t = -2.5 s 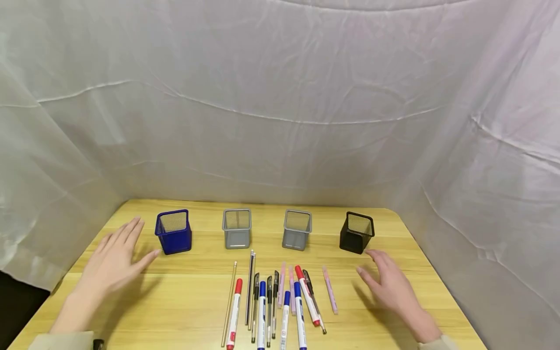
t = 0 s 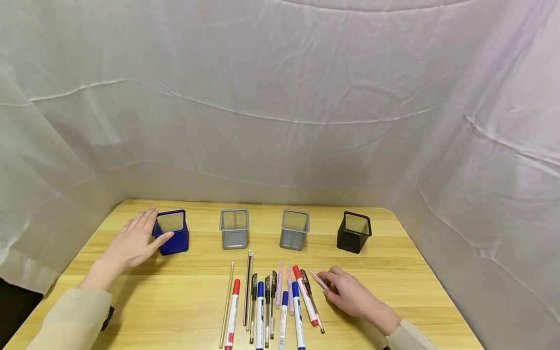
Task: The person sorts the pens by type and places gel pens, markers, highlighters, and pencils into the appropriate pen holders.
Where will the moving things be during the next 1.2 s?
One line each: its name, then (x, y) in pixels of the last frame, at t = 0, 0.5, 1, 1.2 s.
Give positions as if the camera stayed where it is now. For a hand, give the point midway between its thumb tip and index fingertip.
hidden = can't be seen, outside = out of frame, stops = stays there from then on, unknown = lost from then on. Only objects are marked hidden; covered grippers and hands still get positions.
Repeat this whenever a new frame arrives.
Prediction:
pink highlighter pen: (322, 283) (320, 276) (310, 262) (306, 255)
right hand: (322, 282) (320, 276) (311, 262) (306, 256)

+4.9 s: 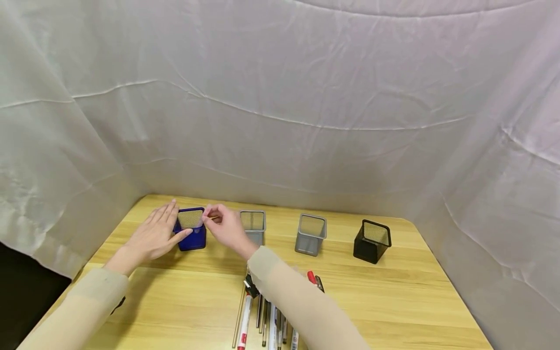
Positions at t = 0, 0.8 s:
pink highlighter pen: (200, 224) (190, 231)

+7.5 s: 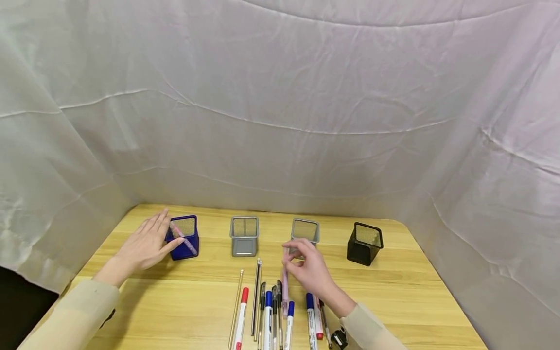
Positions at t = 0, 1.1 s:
pink highlighter pen: (285, 273) (253, 246)
right hand: (284, 255) (253, 232)

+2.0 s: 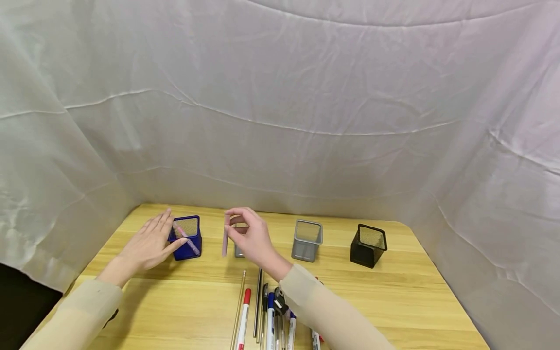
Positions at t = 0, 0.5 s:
pink highlighter pen: (226, 235) (211, 227)
right hand: (226, 220) (214, 212)

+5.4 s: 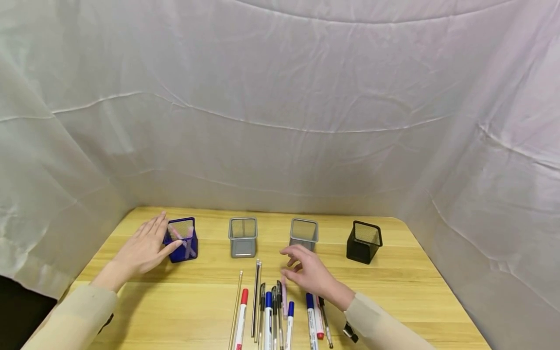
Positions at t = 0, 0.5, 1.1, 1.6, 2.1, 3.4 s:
pink highlighter pen: (284, 295) (284, 295) (284, 296) (288, 294) (289, 292) (283, 271)

